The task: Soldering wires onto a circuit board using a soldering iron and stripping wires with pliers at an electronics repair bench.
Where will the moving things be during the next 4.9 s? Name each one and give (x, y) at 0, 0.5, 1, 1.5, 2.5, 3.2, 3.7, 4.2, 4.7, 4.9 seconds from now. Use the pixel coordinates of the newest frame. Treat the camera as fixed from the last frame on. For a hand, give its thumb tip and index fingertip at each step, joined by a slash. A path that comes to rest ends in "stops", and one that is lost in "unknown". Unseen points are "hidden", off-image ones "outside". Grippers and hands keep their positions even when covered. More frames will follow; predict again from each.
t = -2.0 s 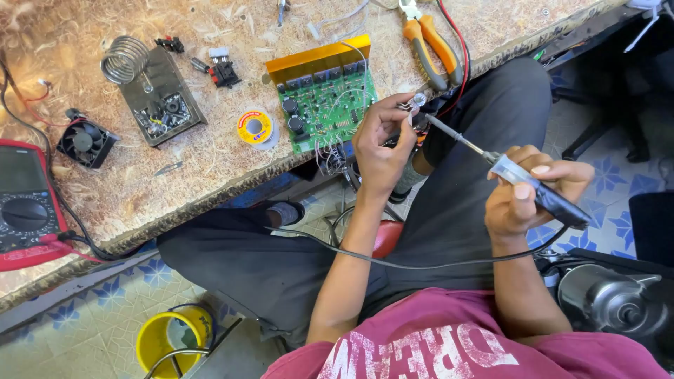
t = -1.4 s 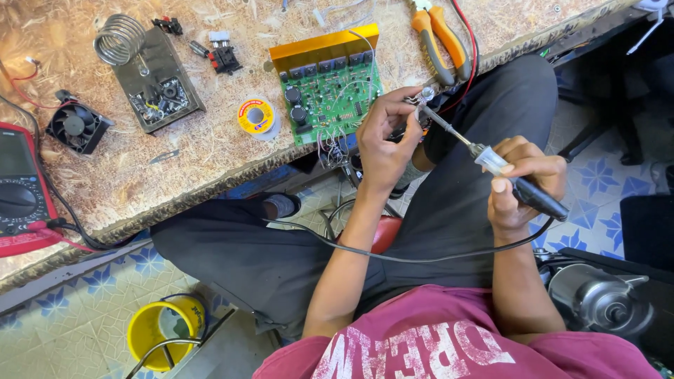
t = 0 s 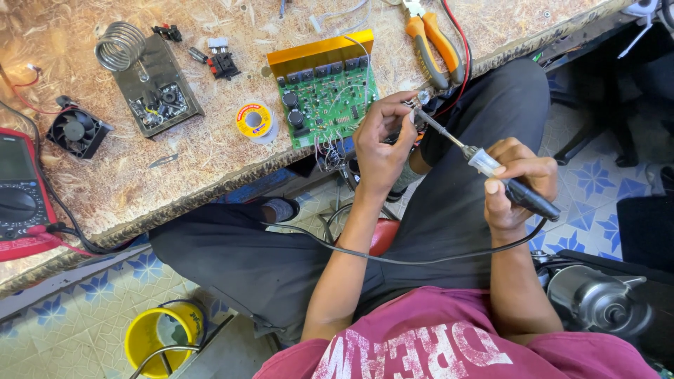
soldering iron: (487, 164) (493, 165) (488, 164) (488, 163) (506, 169) (552, 122) (542, 120) stops
right hand: (492, 180)/(506, 172) (498, 179)/(512, 172) (494, 178)/(507, 171) (494, 178)/(508, 171) (511, 183)/(529, 174) (531, 145)/(539, 129) (525, 144)/(530, 130) (526, 145)/(530, 133) (525, 147)/(531, 132) (523, 141)/(529, 125)

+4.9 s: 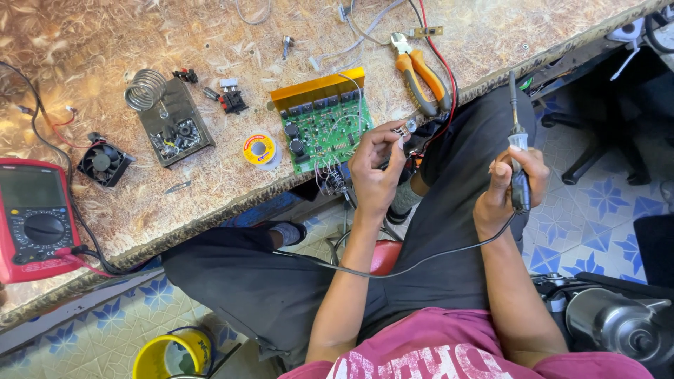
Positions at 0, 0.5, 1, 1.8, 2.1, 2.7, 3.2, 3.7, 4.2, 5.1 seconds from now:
small wired potentiometer: (408, 128) (407, 128) (411, 133) (384, 159) (407, 179) (370, 212) (361, 199) (364, 193) (365, 194) (369, 203)
left hand: (399, 140)/(398, 138) (401, 141)/(398, 136) (409, 142)/(397, 136) (361, 149)/(366, 141) (397, 168)/(399, 163) (374, 207)/(374, 200) (357, 192)/(360, 189) (360, 191)/(361, 185) (362, 192)/(362, 186) (358, 197)/(353, 185)

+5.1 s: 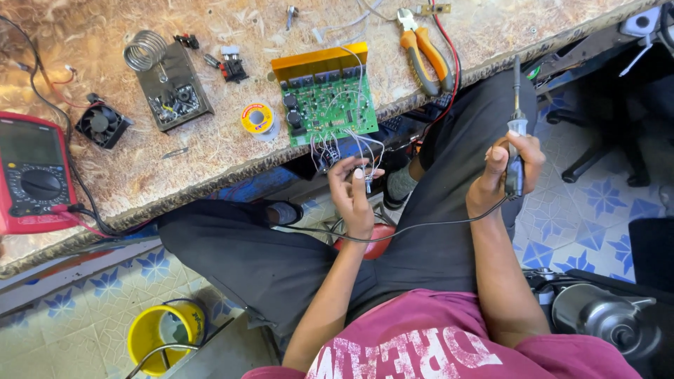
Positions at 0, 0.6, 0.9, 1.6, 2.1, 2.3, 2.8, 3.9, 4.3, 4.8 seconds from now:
soldering iron: (517, 130) (516, 129) (514, 129) (511, 129) (345, 158) (220, 165) (123, 102) (158, 93) stops
small wired potentiometer: (366, 179) (385, 179) (386, 180) (383, 179) (371, 175) (367, 173) hidden (360, 168) (361, 167) (372, 167)
thin white wire: (360, 66) (360, 66) (360, 66) (360, 66) (360, 66) (360, 66) (360, 66) (360, 66) (389, 92) (373, 125)
left hand: (356, 172)/(352, 160) (388, 183)/(396, 165) (390, 183)/(393, 166) (382, 178)/(390, 166) (364, 182)/(382, 161) (372, 167)/(375, 154) (369, 158)/(369, 146) (351, 161)/(363, 157) (355, 171)/(353, 157) (357, 125)/(357, 113)
right hand: (503, 145)/(508, 133) (504, 149)/(510, 136) (504, 150)/(510, 137) (501, 152)/(505, 138) (338, 193)/(346, 171) (222, 197)/(209, 176) (123, 128)/(97, 94) (350, 111)/(359, 98) (380, 91)/(373, 94) (376, 113)/(369, 100)

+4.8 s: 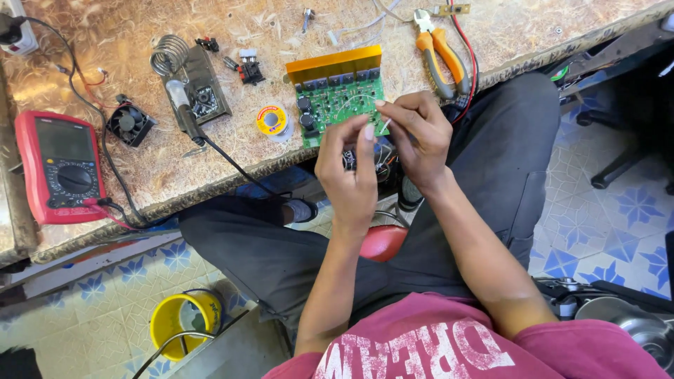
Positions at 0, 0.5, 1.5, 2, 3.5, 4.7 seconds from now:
thin white wire: (383, 126) (365, 132) (356, 138) (367, 139) stops
left hand: (364, 128)/(365, 115) (357, 137)/(361, 140) (332, 140)/(340, 141) (358, 141)/(363, 139) (360, 148)/(366, 143) (362, 149)/(369, 145)
right hand: (385, 115)/(378, 102) (375, 128)/(368, 116) (429, 108)/(409, 104) (364, 145)/(363, 138) (367, 148)/(367, 145) (365, 147)/(368, 141)

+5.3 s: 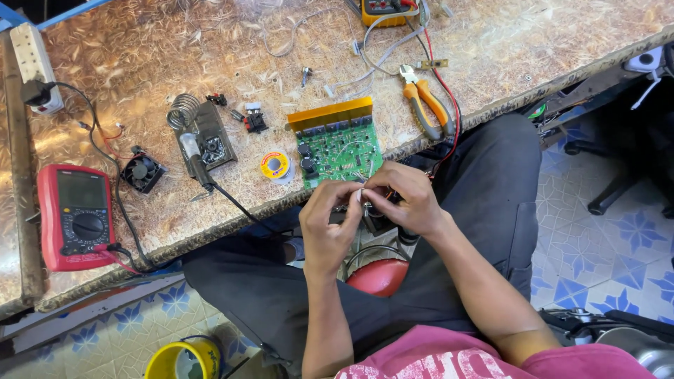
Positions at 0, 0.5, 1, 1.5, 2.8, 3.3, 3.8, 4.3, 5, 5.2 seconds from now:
thin white wire: (363, 186) (361, 186) (361, 187) (362, 187) (372, 189) (371, 195) (377, 203) (386, 203) stops
left hand: (355, 190)/(360, 185) (354, 190)/(360, 186) (353, 192)/(358, 187) (355, 193)/(359, 188) (373, 191)/(379, 208) (376, 193)/(380, 204) (387, 205)/(389, 220) (385, 203)/(391, 215) (393, 202)/(392, 207) (391, 203)/(391, 209)
right hand: (360, 189)/(361, 189) (359, 189)/(362, 188) (359, 190)/(360, 189) (359, 191)/(362, 191) (367, 226)/(365, 229) (375, 224)/(376, 225) (375, 188)/(374, 188) (376, 186)/(376, 188) (381, 177)/(381, 183) (392, 188)/(392, 204)

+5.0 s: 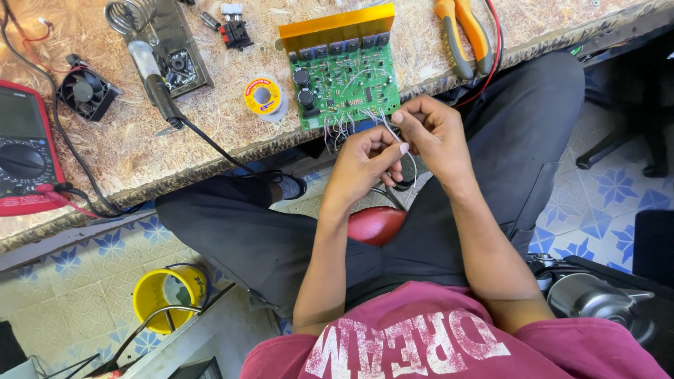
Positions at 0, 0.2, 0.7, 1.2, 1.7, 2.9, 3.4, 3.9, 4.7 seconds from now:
orange-handled cutting pliers: (456, 16) (456, 16) (456, 16) (456, 16) (456, 16) (473, 122) (463, 125) (449, 183) (430, 200)
left hand: (407, 147)/(405, 153) (404, 149)/(403, 155) (406, 144)/(406, 153) (408, 136)/(406, 147) (420, 155)/(417, 164) (409, 140)/(410, 156) (412, 139)/(414, 148) (407, 148)/(408, 153) (411, 149)/(406, 165)
right hand: (395, 115)/(394, 122) (407, 129)/(405, 149) (417, 164)/(411, 171) (421, 160)/(409, 169) (426, 161)/(416, 173) (456, 144)/(447, 108) (449, 148)/(436, 109) (434, 199)/(432, 167) (422, 209)/(417, 180)

